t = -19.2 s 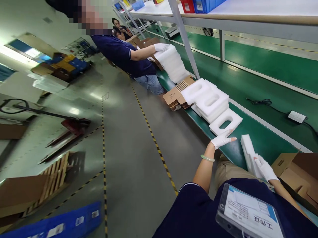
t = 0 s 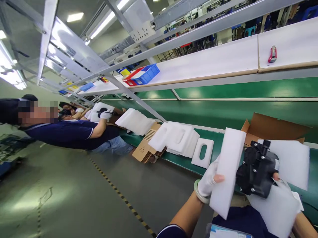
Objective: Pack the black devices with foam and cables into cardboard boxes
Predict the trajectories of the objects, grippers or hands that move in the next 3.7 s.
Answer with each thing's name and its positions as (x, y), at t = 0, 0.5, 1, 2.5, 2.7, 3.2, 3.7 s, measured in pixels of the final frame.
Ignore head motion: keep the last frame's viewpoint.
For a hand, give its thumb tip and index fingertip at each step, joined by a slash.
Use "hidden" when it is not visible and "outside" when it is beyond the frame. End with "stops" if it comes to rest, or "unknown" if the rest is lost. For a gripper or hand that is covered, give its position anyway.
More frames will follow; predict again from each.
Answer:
white foam insert with oval slot: hidden (237, 169) (307, 125) (307, 110) (261, 128) stops
split white foam insert: hidden (276, 182) (294, 153) (285, 121) (276, 135) (262, 144) (262, 144)
black device: hidden (254, 164) (284, 143) (287, 128) (275, 133) (262, 140) (262, 140)
open cardboard box: (273, 136) (273, 136) (273, 136) (273, 136) (287, 127) (276, 131) (258, 138)
black power cable with adapter: (302, 206) (302, 206) (302, 206) (302, 206) (302, 206) (276, 185) (254, 168)

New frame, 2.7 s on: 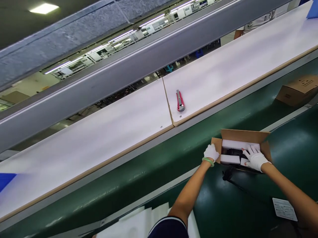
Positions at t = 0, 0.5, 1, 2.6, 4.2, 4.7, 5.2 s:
split white foam insert: (239, 161) (238, 188) stops
black device: (238, 153) (228, 199) stops
open cardboard box: (242, 151) (238, 165) (230, 195) (232, 227) stops
black power cable with adapter: (248, 192) outside outside (271, 225) (244, 209) (245, 219) (248, 226)
left hand: (218, 153)/(213, 145) (216, 175)/(216, 176) (207, 190)/(207, 191) (251, 184)/(253, 178) unknown

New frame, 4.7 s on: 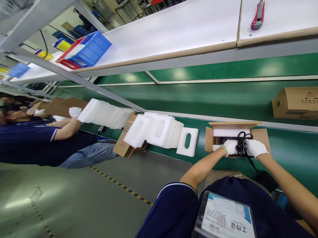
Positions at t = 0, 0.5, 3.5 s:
split white foam insert: (225, 149) (225, 149) (224, 157)
left hand: (236, 151)/(236, 149) (234, 153)/(233, 151) (218, 160)/(219, 159)
right hand: (248, 146)/(246, 144) (254, 158)/(252, 156) unknown

